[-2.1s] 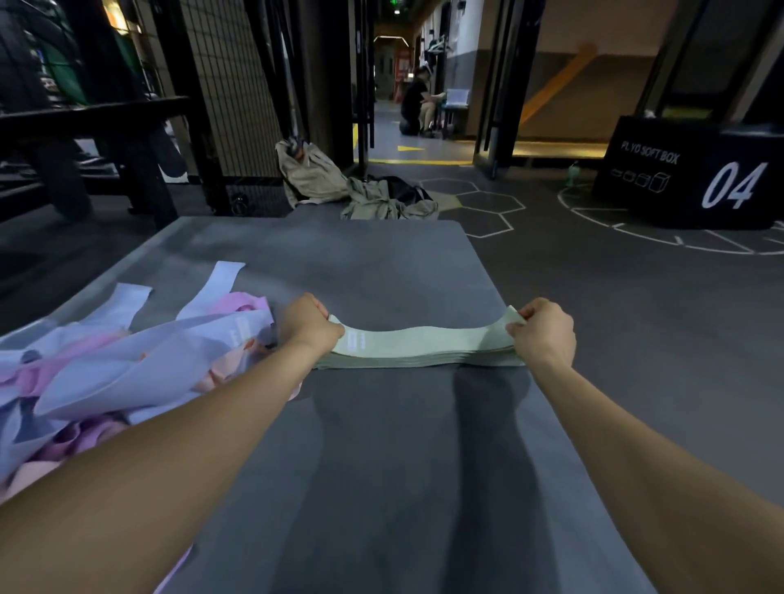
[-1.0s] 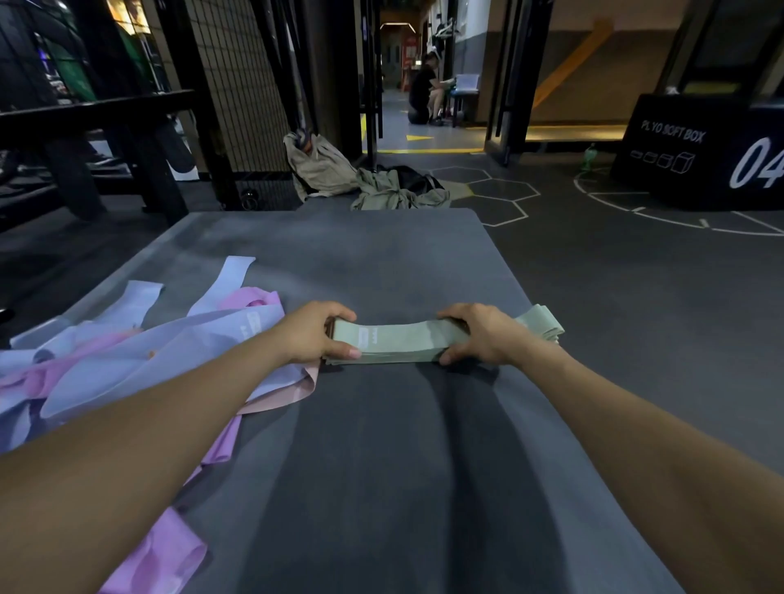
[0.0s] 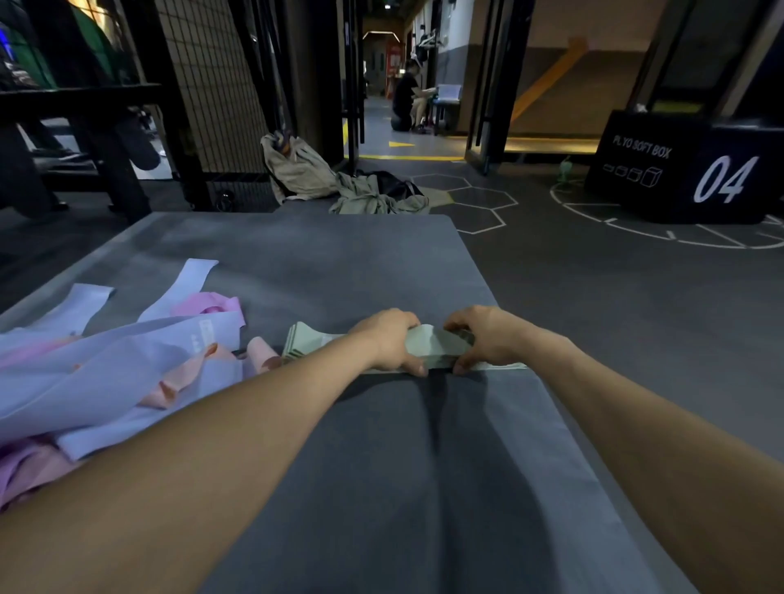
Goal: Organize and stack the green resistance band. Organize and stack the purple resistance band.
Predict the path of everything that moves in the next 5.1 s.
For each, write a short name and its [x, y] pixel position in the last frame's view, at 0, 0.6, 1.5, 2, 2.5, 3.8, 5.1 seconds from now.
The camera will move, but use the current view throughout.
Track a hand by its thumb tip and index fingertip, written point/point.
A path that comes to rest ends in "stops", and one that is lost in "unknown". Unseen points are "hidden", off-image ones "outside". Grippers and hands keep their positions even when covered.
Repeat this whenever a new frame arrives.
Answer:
green resistance band: [428, 339] [391, 357] stops
tangled bunch of pastel resistance bands: [98, 374] [98, 374] outside outside outside outside outside
left hand: [427, 370]/[419, 325] [319, 348]/[326, 337] outside outside outside outside [75, 230]/[13, 212]
right hand: [450, 370]/[444, 326] [373, 371]/[373, 331] outside [1, 312]/[4, 295] outside outside [61, 255]/[127, 403]

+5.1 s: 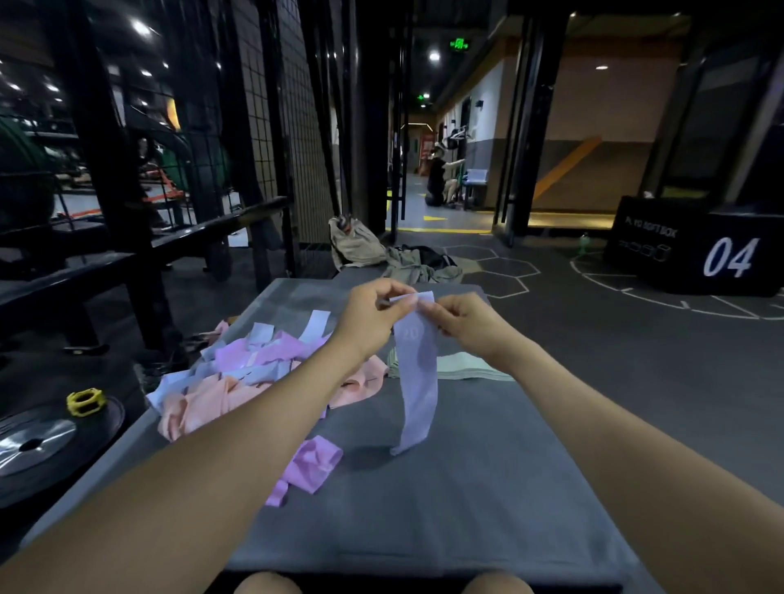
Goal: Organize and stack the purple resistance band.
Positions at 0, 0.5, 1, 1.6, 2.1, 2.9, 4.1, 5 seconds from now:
lavender resistance band: [418, 371] [410, 367] [462, 395] [469, 395] [463, 391] [425, 396] stops
lavender resistance band: hidden hidden [303, 404] [303, 404] [303, 404] [300, 401] [338, 351] [364, 383]
left hand: [412, 300]/[417, 297] [333, 307]/[344, 311] [369, 386]/[370, 386] [379, 389]/[377, 388] [381, 394]/[379, 389] [254, 413]/[256, 393] [321, 378]/[309, 335] [352, 323]/[349, 322]
right hand: [418, 304]/[434, 330] [458, 423]/[466, 422] [531, 396]/[532, 397] [543, 397]/[540, 393] [535, 396]/[539, 388] [305, 417]/[304, 384] [366, 325]/[360, 329] [368, 330]/[363, 343]

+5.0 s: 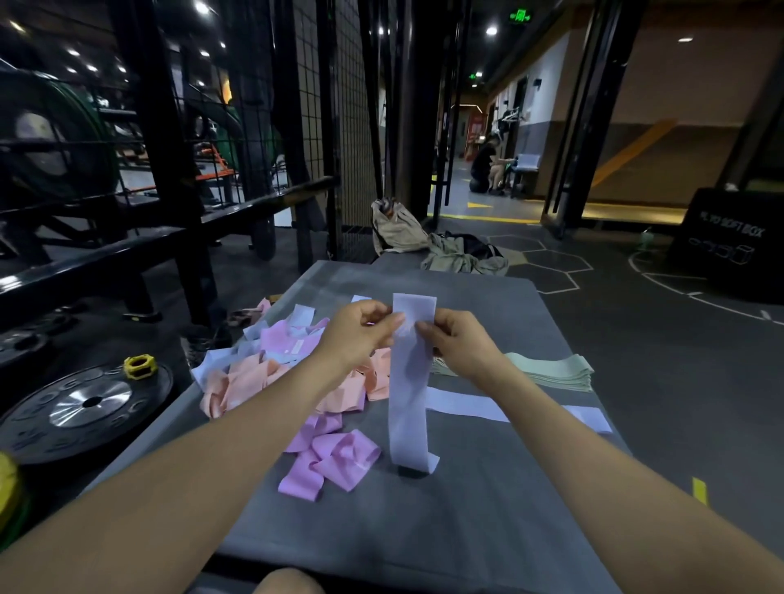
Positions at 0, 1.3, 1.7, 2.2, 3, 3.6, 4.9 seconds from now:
lavender resistance band: [410, 382] [442, 341] [450, 358] [513, 397] [507, 405] [507, 403] [498, 403]
left hand: [402, 317]/[399, 316] [427, 271]/[425, 264] [379, 308]/[375, 306] [424, 376]/[428, 377] [439, 396]/[429, 375] [438, 415]/[434, 383] [305, 368]/[300, 353]
right hand: [419, 326]/[412, 339] [435, 381]/[435, 365] [529, 413]/[539, 415] [599, 409]/[600, 401] [575, 404]/[572, 382] [509, 417]/[510, 397] [319, 372]/[317, 363]

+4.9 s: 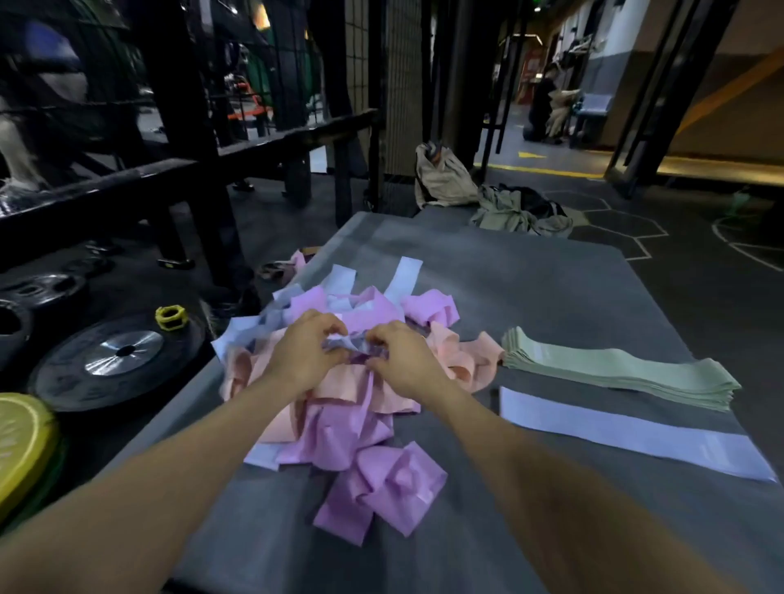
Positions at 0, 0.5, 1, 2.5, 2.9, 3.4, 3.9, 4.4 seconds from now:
lavender resistance band: [353, 344] [354, 308] [427, 301] [617, 419] [662, 410] [672, 424] [656, 433] [637, 435]
left hand: [349, 354]/[343, 333] [362, 271]/[363, 276] [409, 178]/[406, 200] [571, 297]/[585, 322] [624, 436]/[586, 402] [492, 400]/[483, 407] [507, 381]/[501, 392] [510, 386]/[495, 385]
right hand: [367, 362]/[364, 348] [370, 313]/[378, 295] [460, 259]/[478, 269] [624, 277]/[629, 273] [725, 279]/[725, 302] outside outside/[776, 431] [765, 446]/[755, 441]

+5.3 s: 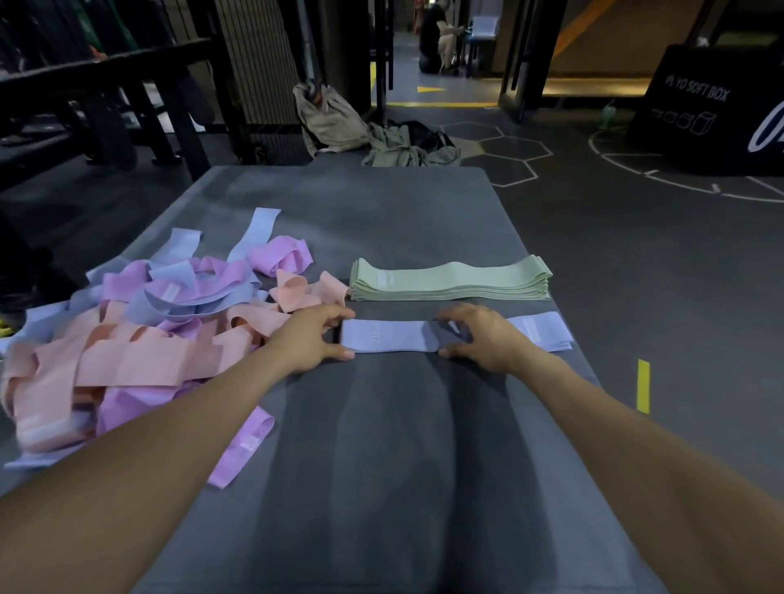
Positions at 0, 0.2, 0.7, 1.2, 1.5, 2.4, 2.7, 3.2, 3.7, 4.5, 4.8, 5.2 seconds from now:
lavender resistance band: [435, 334] [430, 335] [412, 356] stops
lavender resistance band: hidden hidden hidden [152, 309] [114, 274] [254, 328] [215, 315] [150, 377] [194, 370] [331, 320] [294, 268] [302, 265]
left hand: [352, 356]/[352, 314] [352, 358]/[352, 312] [216, 311]/[229, 287] [148, 299]/[142, 310] [139, 235]/[127, 245] [157, 206]/[147, 172] [200, 175]/[179, 157] [182, 156]/[148, 131] [207, 164]/[187, 149] [348, 185]/[357, 186] [264, 132]/[265, 124] [212, 182]/[216, 169]
right hand: [439, 348]/[435, 312] [438, 349]/[432, 314] [305, 307]/[305, 288] [199, 314]/[200, 306] [150, 284]/[162, 238] [229, 217]/[230, 225] [243, 226]/[256, 241] [209, 189]/[201, 179] [232, 167]/[231, 173] [353, 144]/[361, 155] [328, 310]/[333, 300] [429, 342]/[435, 338]

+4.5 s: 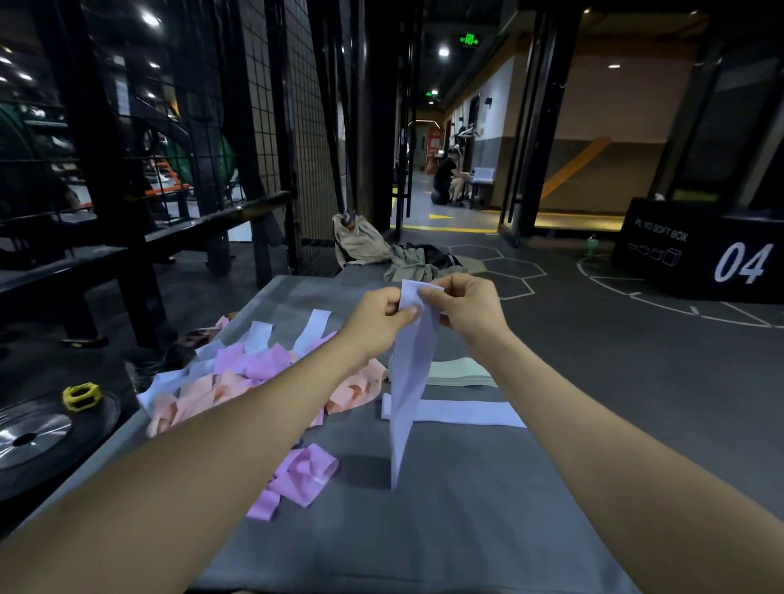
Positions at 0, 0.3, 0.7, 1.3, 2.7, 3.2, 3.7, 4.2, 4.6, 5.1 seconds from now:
lavender resistance band: [410, 374] [395, 346] [385, 347] [455, 384] [453, 414] [460, 417] [466, 416] [467, 417] [489, 417] [489, 417]
left hand: [414, 308]/[418, 309] [375, 281]/[379, 279] [334, 300]/[333, 293] [381, 364]/[381, 360] [410, 415]/[400, 381] [406, 421]/[405, 394] [465, 426]/[459, 390] [463, 422]/[460, 392] [369, 390]/[372, 369] [262, 375]/[257, 358]
right hand: [419, 290]/[424, 295] [397, 375]/[400, 369] [452, 404]/[457, 400] [545, 400]/[538, 396] [497, 409]/[502, 384] [475, 422]/[470, 392] [519, 426]/[515, 395] [513, 423]/[507, 391] [402, 389]/[400, 369] [300, 366]/[308, 357]

